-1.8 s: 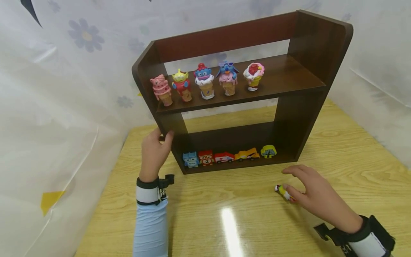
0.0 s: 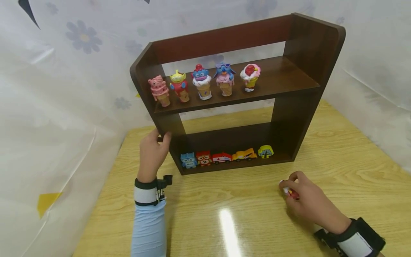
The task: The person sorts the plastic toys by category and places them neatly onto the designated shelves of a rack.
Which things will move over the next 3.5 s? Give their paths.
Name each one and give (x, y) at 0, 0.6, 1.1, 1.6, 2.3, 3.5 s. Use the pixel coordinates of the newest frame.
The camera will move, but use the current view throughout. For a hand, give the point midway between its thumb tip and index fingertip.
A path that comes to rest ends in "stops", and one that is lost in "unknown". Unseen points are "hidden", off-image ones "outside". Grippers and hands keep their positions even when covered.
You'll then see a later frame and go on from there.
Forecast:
pink bear ice cream cone toy: (291, 192) (296, 169) (297, 154) (300, 118) (290, 81) hidden
right hand: (285, 192) (287, 168) (295, 157) (301, 121) (292, 79) unknown

